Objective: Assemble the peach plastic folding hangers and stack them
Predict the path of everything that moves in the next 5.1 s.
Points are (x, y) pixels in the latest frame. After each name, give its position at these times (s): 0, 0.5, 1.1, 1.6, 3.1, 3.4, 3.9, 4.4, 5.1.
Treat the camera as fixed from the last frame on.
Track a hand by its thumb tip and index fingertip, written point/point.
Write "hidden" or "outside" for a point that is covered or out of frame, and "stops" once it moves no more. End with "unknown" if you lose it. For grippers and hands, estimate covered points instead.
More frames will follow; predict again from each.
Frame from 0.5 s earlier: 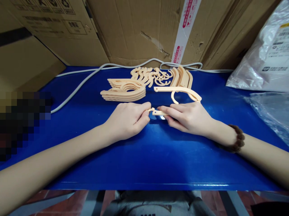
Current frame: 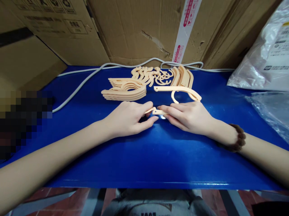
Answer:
left hand: (154, 116)/(144, 117) (157, 115)/(147, 113) (157, 115)/(143, 114) (157, 114)/(144, 114) (155, 116)/(144, 113) (156, 115)/(145, 113) (155, 116)/(145, 115) (157, 116)/(145, 111) (156, 114)/(144, 111)

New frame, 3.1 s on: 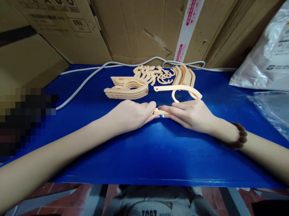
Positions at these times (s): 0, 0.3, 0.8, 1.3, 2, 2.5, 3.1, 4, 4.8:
peach folding hanger body: (182, 98) (181, 98) (183, 97) (182, 98) (181, 99) (178, 101) (180, 100) (178, 99) (177, 94)
left hand: (157, 115)/(146, 112) (158, 113)/(147, 112) (157, 115)/(147, 114) (159, 115)/(147, 109) (159, 113)/(147, 110) (158, 113)/(144, 112) (156, 114)/(147, 113) (153, 117)/(147, 115) (153, 108)/(144, 109)
right hand: (168, 116)/(161, 107) (167, 115)/(161, 108) (168, 114)/(162, 106) (167, 115)/(161, 107) (168, 116)/(161, 108) (167, 115)/(159, 110) (167, 116)/(160, 109) (166, 117)/(160, 110) (169, 109)/(167, 105)

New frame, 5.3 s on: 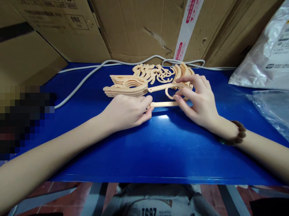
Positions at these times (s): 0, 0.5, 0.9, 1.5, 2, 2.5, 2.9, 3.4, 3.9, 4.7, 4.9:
peach folding hanger body: (174, 94) (174, 102) (173, 106) (173, 106) (173, 105) (173, 105) (172, 104) (171, 103) (166, 111) (157, 115) (154, 116)
small peach hanger clip: (149, 107) (148, 120) (134, 114) (156, 111) (161, 115) (162, 115) (164, 114) hidden hidden (163, 104) (163, 108)
left hand: (151, 106)/(143, 107) (150, 118)/(145, 120) (148, 124)/(146, 125) (154, 113)/(160, 114) (153, 114)/(166, 118) (157, 124)/(166, 119) (160, 122)/(166, 119) (159, 119)/(166, 117) (154, 111)/(155, 108) (157, 112)/(157, 107) (154, 111)/(156, 111)
right hand: (176, 96)/(175, 98) (174, 98)/(171, 97) (173, 99)/(168, 97) (172, 98)/(168, 95) (172, 99)/(168, 96) (173, 99)/(170, 99) (173, 100)/(171, 102) (170, 102)/(170, 103) (169, 109)/(170, 112) (167, 127)/(167, 124) (163, 130)/(161, 125)

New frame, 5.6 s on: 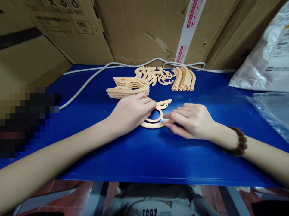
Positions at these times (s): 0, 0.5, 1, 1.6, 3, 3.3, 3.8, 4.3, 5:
peach folding hanger body: (154, 116) (154, 116) (154, 116) (154, 115) (159, 113) stops
small peach hanger clip: (163, 107) (163, 107) (163, 107) (163, 105) (166, 101) stops
small peach hanger clip: hidden hidden hidden (196, 91) (185, 111) (190, 113) (189, 115) stops
left hand: (153, 108)/(153, 107) (155, 107)/(154, 105) (154, 105)/(153, 107) (155, 104)/(154, 105) (166, 120)/(164, 121) (166, 121)/(165, 119) (165, 122)/(165, 120) stops
right hand: (166, 124)/(168, 121) (164, 73)/(165, 72) (157, 70)/(161, 68) (195, 74)/(199, 78) (186, 112)/(179, 114) (183, 117)/(182, 121) (181, 117)/(183, 122) (181, 120)/(183, 122) (181, 120)/(181, 120)

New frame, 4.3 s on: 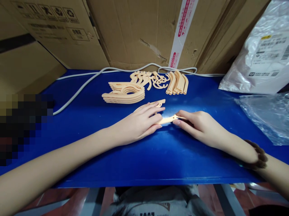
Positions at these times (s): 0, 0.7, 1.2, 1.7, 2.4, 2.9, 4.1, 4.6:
left hand: (160, 126)/(159, 124) (160, 126)/(160, 123) (160, 126)/(160, 123) (161, 127)/(163, 124) (160, 128)/(162, 126) (160, 128)/(162, 126) (160, 127)/(162, 125) (161, 126)/(165, 122)

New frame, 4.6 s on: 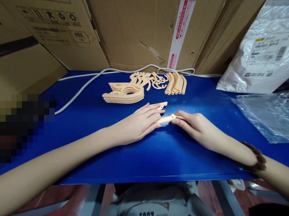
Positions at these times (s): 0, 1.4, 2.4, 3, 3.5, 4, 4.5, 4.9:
peach folding hanger body: (154, 115) (154, 117) (155, 117) (155, 117) (155, 119) (156, 121) (156, 121) (153, 126)
small peach hanger clip: (161, 107) (161, 109) (161, 110) (161, 110) (162, 111) (163, 113) (164, 113) (161, 108)
small peach hanger clip: (179, 117) (178, 121) (180, 123) (181, 123) (182, 125) (183, 129) (183, 131) (187, 146)
left hand: (160, 125)/(163, 121) (158, 126)/(162, 123) (158, 127)/(161, 125) (159, 128)/(161, 124) (158, 129)/(161, 126) (159, 132)/(162, 131) (159, 133)/(161, 132) (157, 127)/(163, 122)
right hand: (173, 119)/(173, 123) (174, 123)/(173, 120) (175, 125)/(173, 119) (175, 124)/(183, 127) (174, 127)/(185, 131) (173, 132)/(188, 134) (174, 133)/(186, 135) (175, 156)/(191, 149)

